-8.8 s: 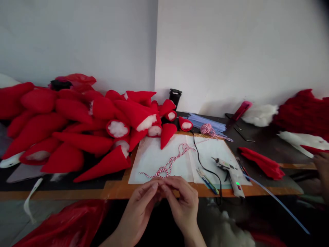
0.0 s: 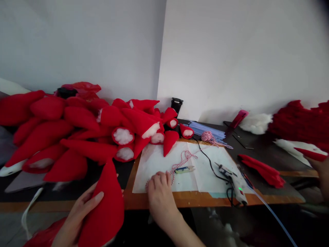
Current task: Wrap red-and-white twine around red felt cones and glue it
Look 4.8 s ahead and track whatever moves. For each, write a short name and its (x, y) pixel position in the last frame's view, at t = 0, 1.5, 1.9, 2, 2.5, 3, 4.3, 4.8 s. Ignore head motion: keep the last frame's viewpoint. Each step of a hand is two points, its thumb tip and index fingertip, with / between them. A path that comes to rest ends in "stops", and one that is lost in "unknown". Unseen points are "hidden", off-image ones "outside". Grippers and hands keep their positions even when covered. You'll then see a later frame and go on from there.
stuffed red felt cone: (105, 208) (225, 243) (187, 191) (184, 190) (169, 190) (181, 202) (176, 240) (174, 242)
length of red-and-white twine: (172, 172) outside outside outside outside (213, 218) (203, 206) (202, 209)
left hand: (110, 188)/(103, 177) (229, 218)/(241, 220) (188, 175)/(198, 164) unknown

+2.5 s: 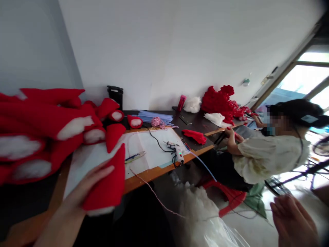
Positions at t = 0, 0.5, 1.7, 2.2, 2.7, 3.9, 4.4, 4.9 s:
stuffed red felt cone: (109, 183) (123, 187) (117, 220) (117, 222) hidden (101, 219) (110, 197) (124, 170)
length of red-and-white twine: (172, 211) (143, 183) (138, 179) (141, 182) (135, 182) (113, 180) (114, 172) (116, 166)
left hand: (116, 167)/(120, 160) (124, 192)/(124, 171) (122, 204)/(124, 181) (118, 206)/(126, 182) unknown
right hand: (283, 198)/(283, 199) (153, 170)/(155, 173) (127, 170)/(131, 173) (123, 171)/(127, 174) (117, 173)/(123, 175) (113, 180)/(113, 189) unknown

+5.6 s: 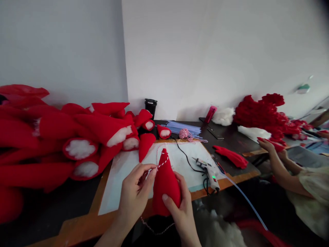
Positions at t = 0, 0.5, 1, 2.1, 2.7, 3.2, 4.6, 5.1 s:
stuffed red felt cone: (166, 185) (164, 194) (156, 200) (141, 171) (148, 178) (152, 190) (173, 219) (165, 168)
length of red-and-white twine: (156, 168) (157, 168) (159, 170) hidden (155, 189) (156, 188) (165, 184) (169, 193)
left hand: (154, 170)/(156, 169) (155, 170)/(155, 170) (156, 172)/(156, 178) unknown
right hand: (164, 195)/(171, 174) (168, 206)/(171, 179) (170, 189)/(166, 174) (162, 171)/(165, 165) (163, 178)/(166, 171) (163, 186)/(161, 179) (198, 187)/(188, 181) (188, 170)/(186, 165)

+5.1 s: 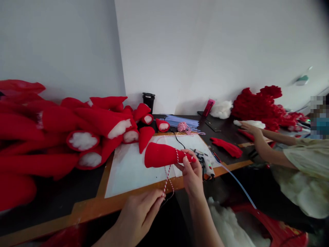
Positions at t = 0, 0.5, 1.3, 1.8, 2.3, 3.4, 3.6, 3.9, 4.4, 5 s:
stuffed red felt cone: (163, 156) (158, 166) (160, 165) (153, 191) (157, 165) (157, 192) (158, 169) (166, 153) (167, 165) (159, 184)
length of red-and-white twine: (168, 178) (159, 173) (158, 187) (158, 182) (166, 160) (154, 188) (156, 184) (159, 177) (159, 167) (154, 183)
left hand: (161, 198)/(166, 201) (149, 176)/(149, 181) (141, 203)/(139, 213) (148, 162)/(144, 169) (160, 182)/(161, 191) (144, 167)/(140, 176) unknown
right hand: (185, 157)/(183, 153) (173, 166)/(171, 160) (177, 161)/(175, 157) (179, 175)/(172, 170) (180, 156)/(176, 153) (183, 173)/(177, 169) (182, 159)/(178, 155) (185, 154)/(185, 152) (185, 160)/(183, 156) (183, 170)/(179, 165)

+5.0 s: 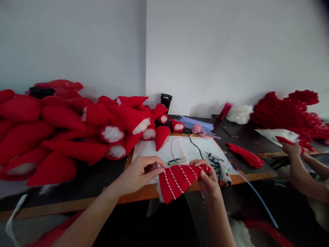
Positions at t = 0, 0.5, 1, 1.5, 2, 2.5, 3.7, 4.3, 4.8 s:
stuffed red felt cone: (177, 181) (192, 179) (194, 182) (172, 184) (173, 187) (177, 181) (178, 173) (175, 174) (182, 169)
length of red-and-white twine: (174, 180) (189, 181) (191, 191) (170, 190) (172, 191) (173, 186) (178, 172) (175, 176) (178, 171)
left hand: (163, 168)/(163, 170) (171, 186)/(179, 186) (175, 205)/(184, 199) (170, 207)/(175, 199) (170, 211)/(176, 204) (164, 209)/(171, 203) (172, 188)/(162, 165) (170, 183)/(166, 170) (171, 184)/(164, 172)
right hand: (202, 171)/(198, 166) (197, 157)/(194, 151) unknown

